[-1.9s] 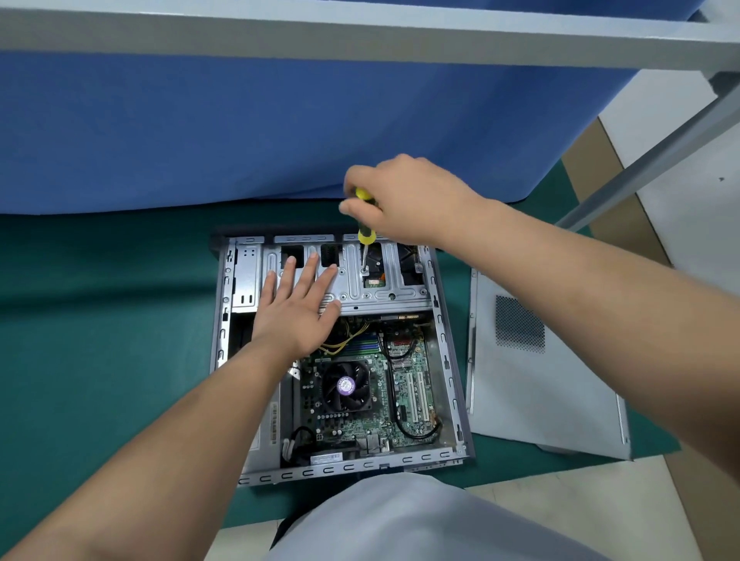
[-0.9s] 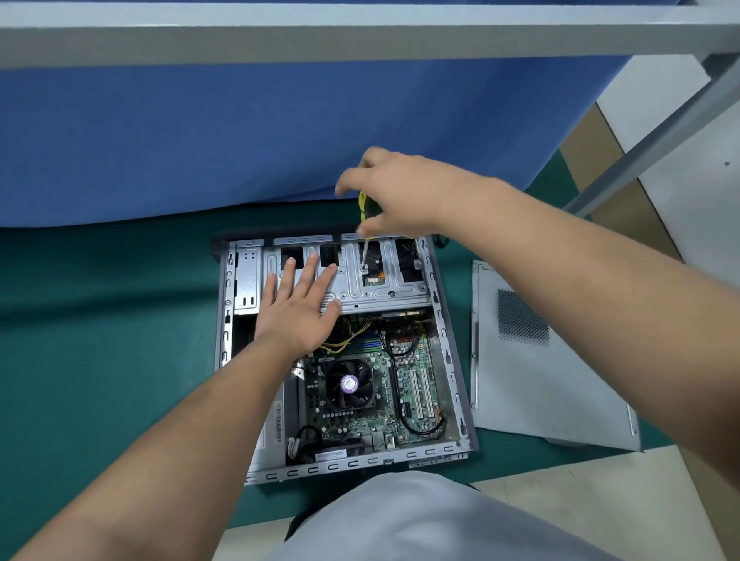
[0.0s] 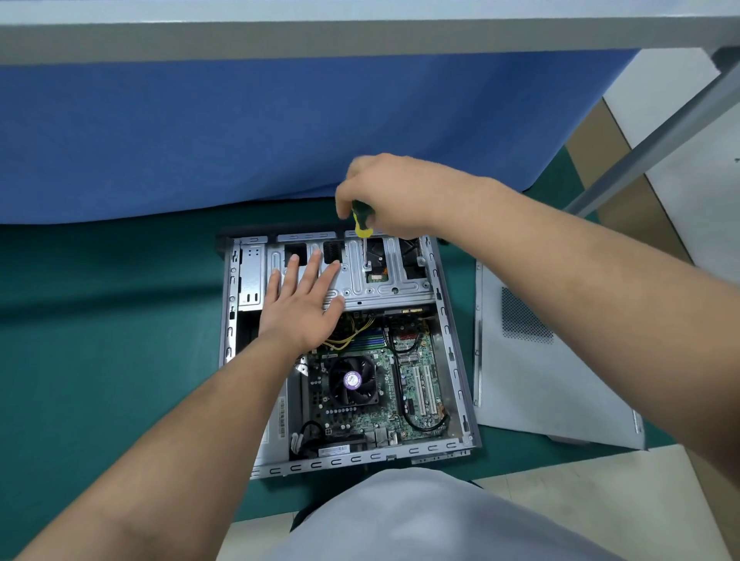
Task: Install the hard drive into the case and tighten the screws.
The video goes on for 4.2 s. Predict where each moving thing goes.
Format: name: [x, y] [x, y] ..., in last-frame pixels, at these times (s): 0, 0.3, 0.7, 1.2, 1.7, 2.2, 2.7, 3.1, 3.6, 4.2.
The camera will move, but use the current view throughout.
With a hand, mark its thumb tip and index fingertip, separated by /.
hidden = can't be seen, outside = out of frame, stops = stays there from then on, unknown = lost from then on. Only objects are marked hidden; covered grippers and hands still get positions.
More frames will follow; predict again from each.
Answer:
yellow and green screwdriver: [364, 230] [371, 215] [366, 231] [374, 230] [373, 231] [374, 239] [430, 261] [496, 271] [530, 238] [520, 235]
left hand: [340, 294]/[333, 259] [339, 294]/[333, 258] [339, 294]/[334, 259] [339, 294]/[334, 259] [339, 294]/[333, 259] [340, 295]/[335, 261] [394, 240]/[408, 248] [493, 220]/[490, 230] [433, 236]/[430, 220] [432, 237]/[428, 224]
right hand: [367, 215]/[358, 208] [361, 222]/[359, 196] [360, 215]/[357, 198] [378, 217]/[357, 205] [378, 216]/[367, 209] [370, 220]/[378, 203] [445, 284]/[464, 265] [475, 282]/[477, 288] [517, 243]/[520, 252] [516, 240]/[513, 245]

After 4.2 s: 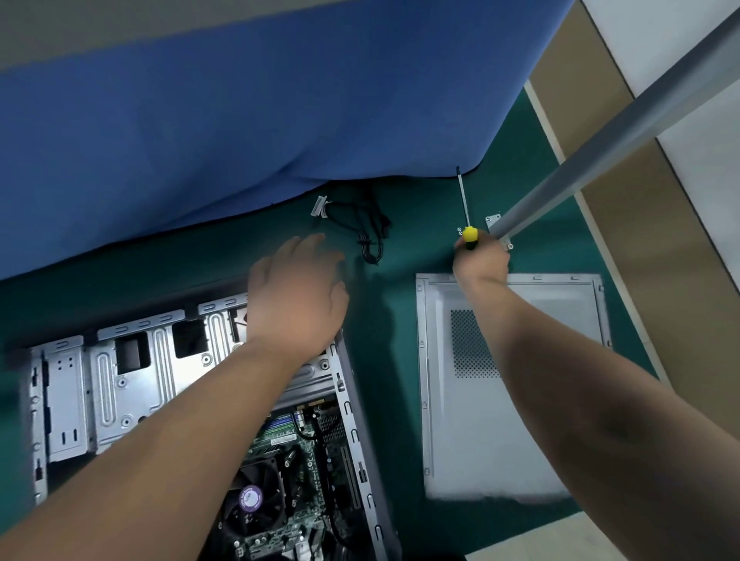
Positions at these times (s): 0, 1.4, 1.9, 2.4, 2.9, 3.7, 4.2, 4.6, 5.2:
yellow and green screwdriver: [469, 235] [311, 428] [262, 431] [269, 420] [265, 422] [273, 403] [338, 341] [332, 327] [313, 330]
small silver screw: hidden hidden [187, 374] [200, 362] [200, 359] [212, 333] [307, 303] [325, 311] [323, 316]
left hand: [332, 284]/[331, 258] [255, 454]/[253, 450] [159, 411]/[173, 385] [165, 426]/[170, 388] [164, 423]/[169, 388] [201, 406]/[222, 386] [252, 411]/[228, 348] [277, 412]/[248, 354] [275, 413]/[249, 356]
right hand: [465, 242]/[463, 248] [272, 482]/[277, 435] [310, 447]/[320, 398] [328, 416]/[336, 385] [322, 421]/[331, 388] [334, 406]/[341, 381] [382, 320]/[395, 287] [347, 296]/[355, 251] [309, 295]/[314, 243]

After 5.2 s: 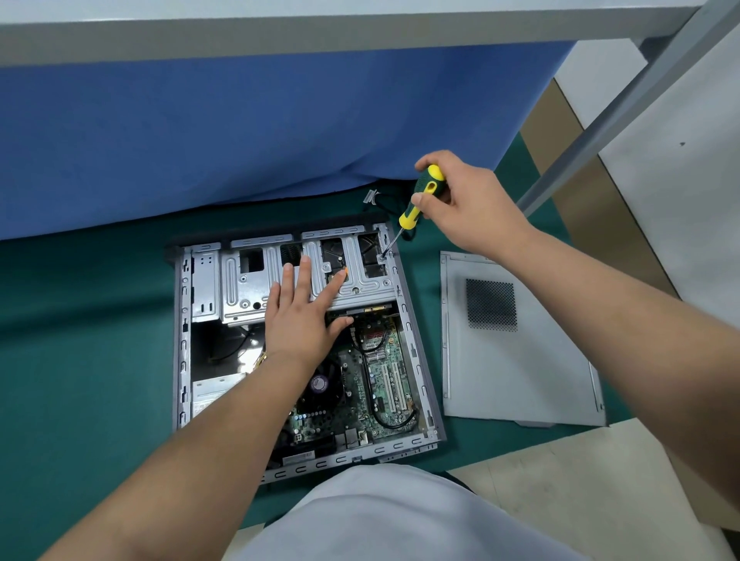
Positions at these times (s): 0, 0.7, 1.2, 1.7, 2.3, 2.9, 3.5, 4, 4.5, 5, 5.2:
yellow and green screwdriver: [409, 220] [392, 226] [396, 223] [395, 226] [400, 226] [399, 224] [394, 226] [395, 224] [402, 227] [402, 303] [421, 297]
left hand: [349, 311]/[338, 267] [349, 311]/[338, 266] [349, 310]/[339, 267] [349, 310]/[339, 267] [349, 311]/[339, 267] [349, 311]/[339, 268] [350, 311]/[339, 267] [349, 312]/[338, 267] [349, 285]/[337, 267] [395, 275]/[395, 287] [410, 273]/[414, 271]
right hand: [415, 192]/[418, 167] [395, 196]/[378, 168] [396, 195]/[397, 195] [385, 197]/[406, 202] [375, 204]/[418, 199] [404, 208]/[393, 203] [378, 194]/[420, 194] [396, 195]/[409, 190] [403, 199]/[416, 189] [398, 326]/[407, 324] [400, 311]/[412, 321]

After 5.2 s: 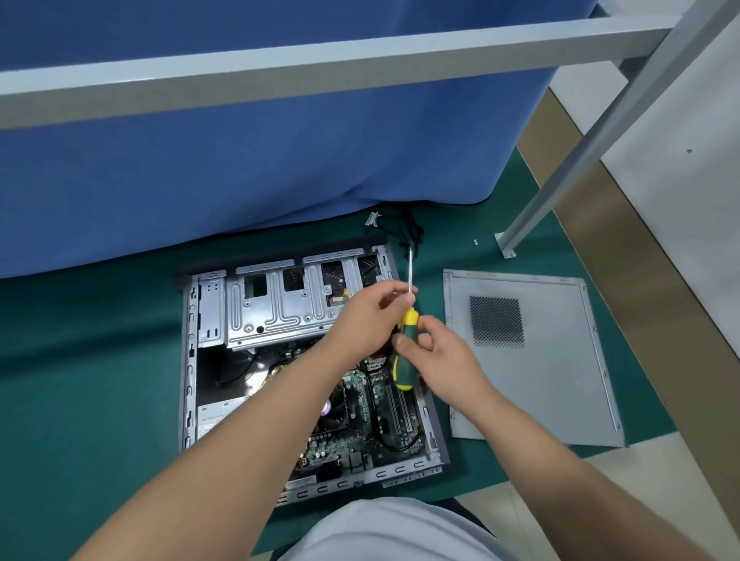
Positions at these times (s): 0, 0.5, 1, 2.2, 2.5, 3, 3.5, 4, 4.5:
yellow and green screwdriver: [410, 318] [431, 331] [430, 332] [424, 333] stops
black cable with white label: [402, 229] [402, 229] [402, 229] [400, 228] [403, 227] [431, 227] [343, 341] [306, 377] [294, 370]
left hand: [405, 293]/[410, 292] [323, 297]/[314, 265] [323, 296]/[314, 266] [318, 271]/[309, 249] [318, 271]/[310, 249] [335, 266]/[331, 247] [325, 320]/[322, 315] [271, 344]/[264, 343] [219, 315]/[235, 317]
right hand: [397, 332]/[409, 341] [435, 355]/[436, 355] [431, 352]/[441, 345] [416, 267]/[408, 256] [409, 262]/[413, 254] [428, 257]/[438, 250] [362, 350]/[353, 337] [367, 365]/[363, 351] [410, 319]/[409, 332]

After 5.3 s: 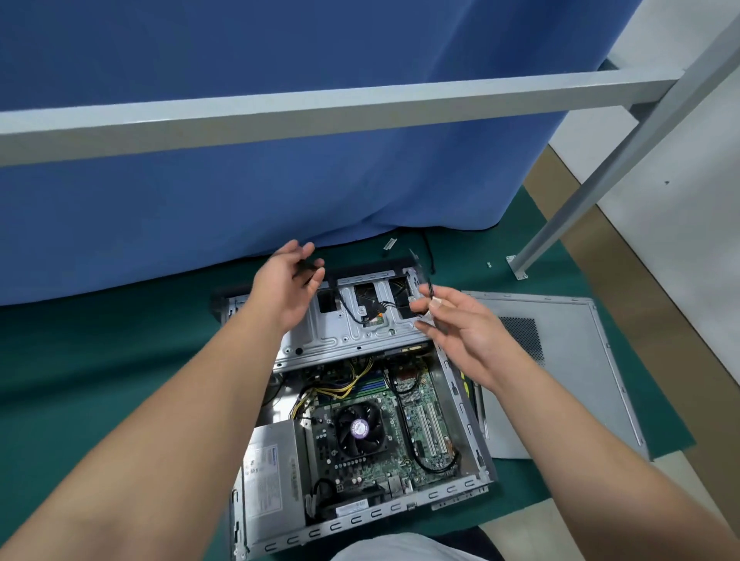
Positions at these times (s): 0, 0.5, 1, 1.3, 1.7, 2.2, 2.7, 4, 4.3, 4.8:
black cable with white label: [363, 312] [362, 250] [321, 266] [315, 234] [330, 278] [332, 302] [340, 311] [341, 318] [339, 300] [341, 342]
left hand: [304, 255]/[303, 244] [289, 276]/[290, 280] [316, 308]/[317, 298] [314, 272]/[314, 263] [339, 317]/[335, 318] [346, 355]/[347, 348] [351, 377]/[347, 361] [358, 300]/[346, 303] [335, 285]/[333, 271] [334, 333]/[330, 324]
right hand: [427, 308]/[419, 292] [378, 221]/[358, 211] [351, 238]/[314, 243] [354, 201]/[326, 204] [365, 258]/[332, 259] [364, 319]/[342, 276] [352, 374]/[352, 371] [354, 381]/[355, 379] [353, 364]/[353, 362] [357, 410]/[358, 405]

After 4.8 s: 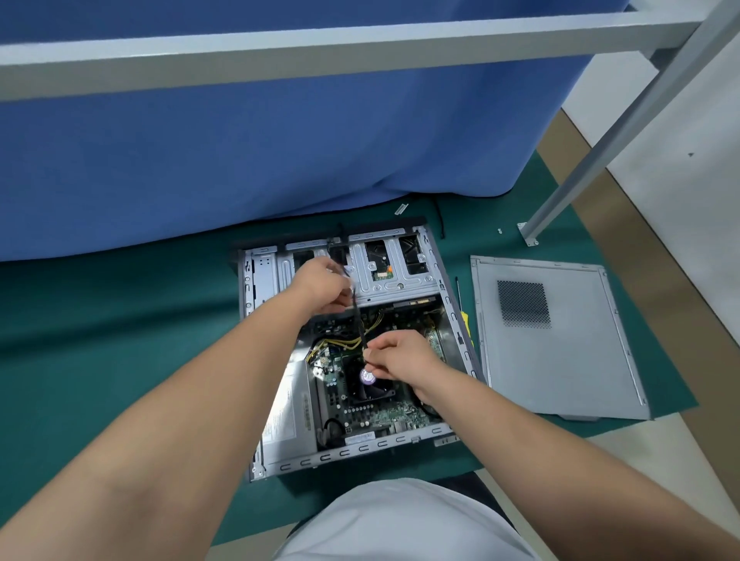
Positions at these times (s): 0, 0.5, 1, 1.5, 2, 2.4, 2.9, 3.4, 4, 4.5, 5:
black cable with white label: [351, 291] [359, 277] [355, 272] [350, 270] [325, 274] [324, 276] [324, 276] [324, 275] [323, 277] [325, 293] [325, 293]
left hand: [345, 283]/[341, 275] [320, 340]/[317, 307] [317, 339]/[317, 307] [314, 338]/[317, 304] [315, 338]/[320, 304] [314, 341]/[320, 305] stops
right hand: [365, 354]/[367, 351] [379, 344]/[381, 339] [373, 330]/[374, 321] [361, 317]/[363, 313] [368, 312]/[371, 309] [368, 314]/[365, 307] [368, 316]/[367, 309] [367, 315]/[363, 310] [373, 315]/[371, 314] [398, 350]/[392, 340] [410, 350]/[425, 350]

